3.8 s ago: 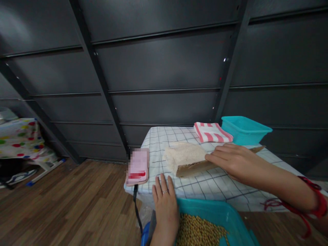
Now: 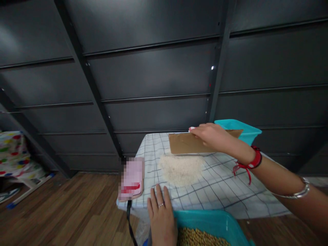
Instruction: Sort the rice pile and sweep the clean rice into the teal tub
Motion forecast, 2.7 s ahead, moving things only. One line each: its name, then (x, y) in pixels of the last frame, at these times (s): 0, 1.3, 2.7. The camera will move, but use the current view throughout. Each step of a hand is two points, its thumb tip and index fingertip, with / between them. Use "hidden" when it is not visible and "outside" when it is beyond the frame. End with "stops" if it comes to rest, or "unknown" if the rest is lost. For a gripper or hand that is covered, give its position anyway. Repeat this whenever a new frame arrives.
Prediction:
brown cardboard strip: (203, 142) (197, 156) (225, 197)
right hand: (201, 136)/(191, 136) (195, 151)/(189, 153) (240, 208)/(217, 210)

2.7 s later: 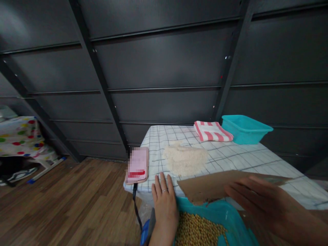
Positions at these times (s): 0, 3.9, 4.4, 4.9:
brown cardboard strip: (231, 186) (202, 131) (197, 129) (196, 136)
pile of white rice: (186, 159) (186, 159) (186, 159) (178, 147)
right hand: (246, 196)/(221, 197) (187, 131)/(187, 125) (185, 126)/(185, 120) (190, 133)/(189, 133)

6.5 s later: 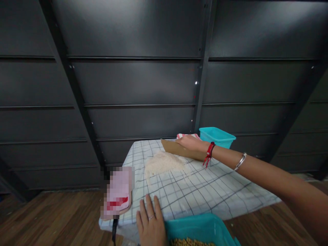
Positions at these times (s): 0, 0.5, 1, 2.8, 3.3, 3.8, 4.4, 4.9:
brown cardboard strip: (184, 150) (188, 153) (192, 150) hidden (190, 153) (173, 156) (183, 151) (171, 158)
right hand: (178, 147)/(178, 145) (177, 150)/(174, 144) (188, 149)/(184, 148) unknown

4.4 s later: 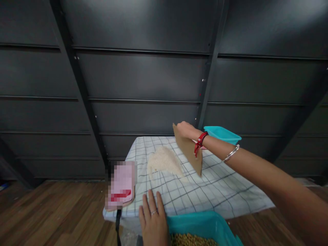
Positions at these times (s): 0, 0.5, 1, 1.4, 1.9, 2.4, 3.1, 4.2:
brown cardboard strip: (188, 149) (175, 155) (185, 146) (173, 151) (176, 135) (180, 154) (182, 157) (190, 165)
left hand: (153, 214)/(157, 193) (155, 215)/(157, 193) (155, 214)/(157, 193) (155, 216)/(157, 194) (155, 214)/(157, 194) (154, 215)/(157, 193) (155, 214)/(157, 193) (160, 211)/(157, 193)
right hand: (171, 139)/(172, 133) (162, 142)/(164, 136) (171, 137)/(172, 132) (158, 140)/(159, 135) (168, 127)/(168, 126) (177, 151)/(171, 155) (176, 156)/(172, 159) (190, 163)/(182, 167)

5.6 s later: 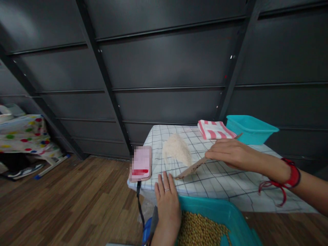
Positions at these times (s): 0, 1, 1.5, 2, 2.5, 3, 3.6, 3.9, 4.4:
brown cardboard strip: (206, 159) (210, 135) (201, 132) (195, 129) (184, 129) (185, 130) (188, 131) (187, 132) (190, 133)
right hand: (216, 152)/(206, 159) (206, 126)/(200, 126) (198, 124)/(192, 124) (190, 124)/(185, 125) (180, 127)/(177, 128) (180, 127)/(177, 129) (184, 127)/(180, 130) (184, 129)/(181, 132) (187, 130)/(184, 133)

